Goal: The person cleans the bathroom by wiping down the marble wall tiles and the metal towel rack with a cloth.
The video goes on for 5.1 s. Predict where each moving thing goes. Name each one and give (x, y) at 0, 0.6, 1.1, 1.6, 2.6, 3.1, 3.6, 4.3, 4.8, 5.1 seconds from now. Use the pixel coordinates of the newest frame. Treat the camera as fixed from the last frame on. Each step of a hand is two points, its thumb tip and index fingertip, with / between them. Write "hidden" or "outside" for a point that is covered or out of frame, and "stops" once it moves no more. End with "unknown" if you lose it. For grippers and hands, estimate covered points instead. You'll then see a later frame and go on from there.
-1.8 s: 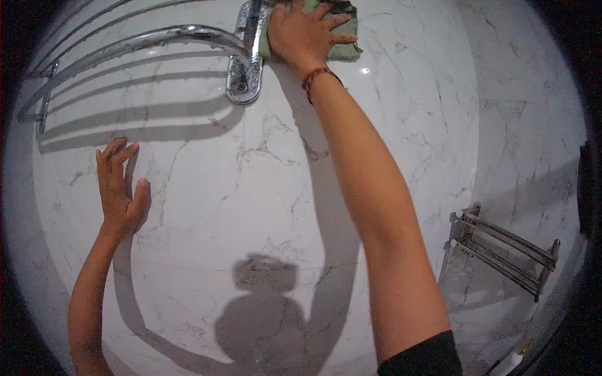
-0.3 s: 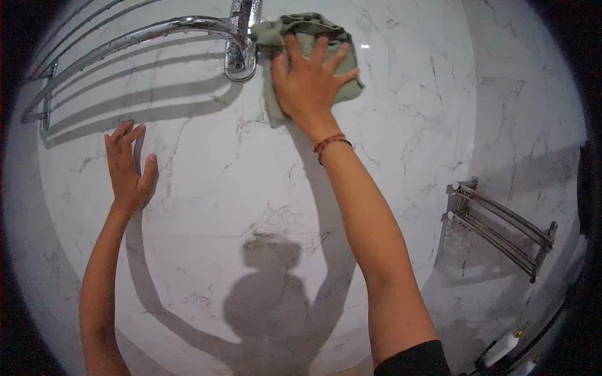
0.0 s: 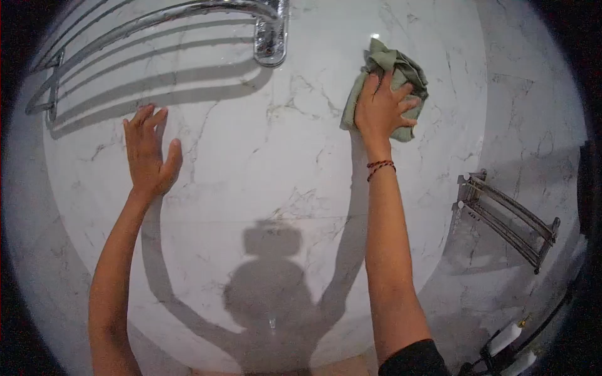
green cleaning cloth: (388, 89) (231, 131) (367, 156) (255, 182) (311, 204) (334, 242) (332, 136) (339, 14) (212, 119) (208, 60)
left hand: (173, 140)/(163, 110) (168, 140)/(162, 111) (168, 142)/(163, 112) (161, 136)/(161, 109) (168, 133)/(166, 109) (171, 138)/(165, 111) (169, 140)/(161, 110) (80, 55)/(85, 24) (84, 11)/(91, 7) (90, 19)/(91, 14)
right hand: (370, 77)/(390, 67) (206, 142)/(216, 109) (336, 151)/(358, 137) (228, 189)/(250, 165) (276, 205)/(306, 189) (311, 255)/(332, 233) (300, 136)/(328, 108) (300, 7)/outside (187, 137)/(202, 101) (178, 63)/(202, 29)

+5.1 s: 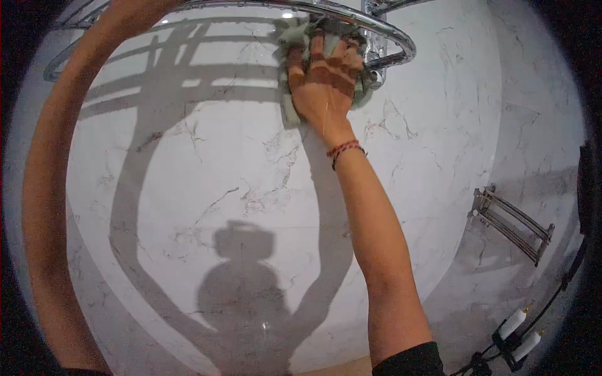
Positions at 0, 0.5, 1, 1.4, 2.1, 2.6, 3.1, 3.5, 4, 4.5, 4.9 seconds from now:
green cleaning cloth: (322, 66) (311, 17) (227, 42) (312, 19) (267, 61) (227, 15) (288, 69) (342, 165) (418, 55) (397, 122) (284, 218)
left hand: outside outside outside outside outside (123, 34)/outside (119, 28)/outside (117, 26)/outside (121, 30)/outside (109, 29)/outside (129, 31)/outside
right hand: (289, 59)/(316, 32) outside (195, 57)/(207, 25) (265, 17)/outside (231, 68)/(252, 33) (181, 12)/outside (235, 82)/(258, 45) (317, 183)/(335, 148) (393, 35)/(410, 25) (376, 108)/(395, 94) (262, 251)/(260, 225)

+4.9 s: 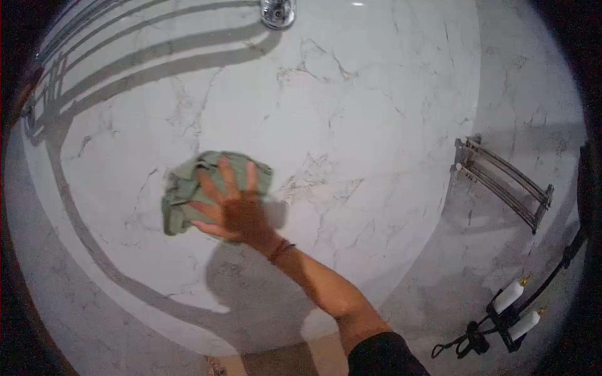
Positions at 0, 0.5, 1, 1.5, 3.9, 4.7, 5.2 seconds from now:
green cleaning cloth: (214, 190) (358, 216) (214, 253) hidden (363, 284) (388, 151) outside
right hand: (197, 228)/(189, 201) (345, 207)/(357, 210) (202, 272)/(200, 254) unknown

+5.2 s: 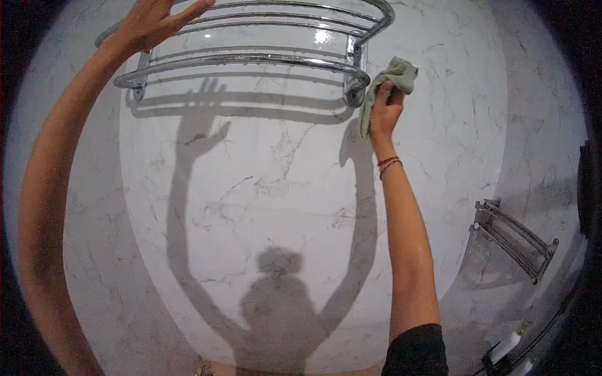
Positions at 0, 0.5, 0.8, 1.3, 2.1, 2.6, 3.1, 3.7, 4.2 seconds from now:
green cleaning cloth: (391, 85) (386, 42) (371, 24) (369, 42) (377, 88) (352, 67) (371, 112) (359, 126) (375, 81)
left hand: (212, 3)/outside outside/(199, 0) outside/(197, 2) outside/(202, 0) outside/(199, 4) outside outside/(197, 1) outside/(194, 2) outside/(198, 2)
right hand: (380, 80)/(387, 76) (384, 33)/(391, 24) (358, 25)/(354, 17) (356, 27)/(355, 18) (366, 80)/(363, 69) (347, 66)/(341, 55) (359, 100)/(365, 93) (350, 125)/(358, 114) (395, 82)/(390, 71)

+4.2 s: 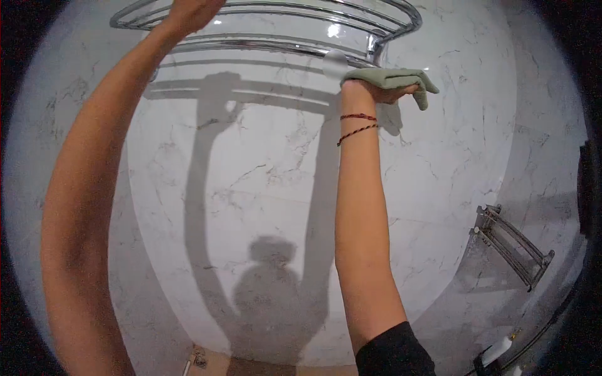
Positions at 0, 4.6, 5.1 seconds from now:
green cleaning cloth: (395, 81) (136, 127) (147, 105)
left hand: outside (172, 10)/outside (166, 17)/outside
right hand: (415, 84)/(409, 73) (146, 123)/(139, 113) (138, 90)/(136, 83)

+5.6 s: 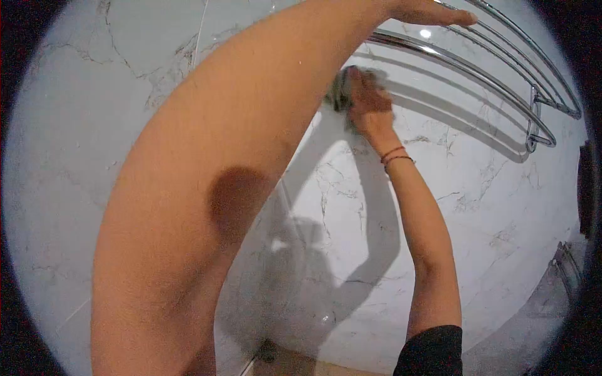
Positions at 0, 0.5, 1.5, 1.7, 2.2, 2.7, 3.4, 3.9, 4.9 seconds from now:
green cleaning cloth: (349, 90) (350, 64) (383, 19) (389, 22) (389, 14) (348, 59) (371, 113) (288, 342) outside
left hand: (467, 18)/outside (465, 21)/outside (455, 16)/outside (462, 24)/outside (460, 32)/outside (458, 20)/outside (448, 33)/outside (290, 317)/(294, 322) outside
right hand: (355, 96)/(350, 71) (334, 39)/(332, 29) (351, 26)/(355, 21) (353, 26)/(356, 21) (351, 21)/(355, 16) (335, 38)/(331, 33) (378, 106)/(389, 90) (296, 328)/(291, 326) outside

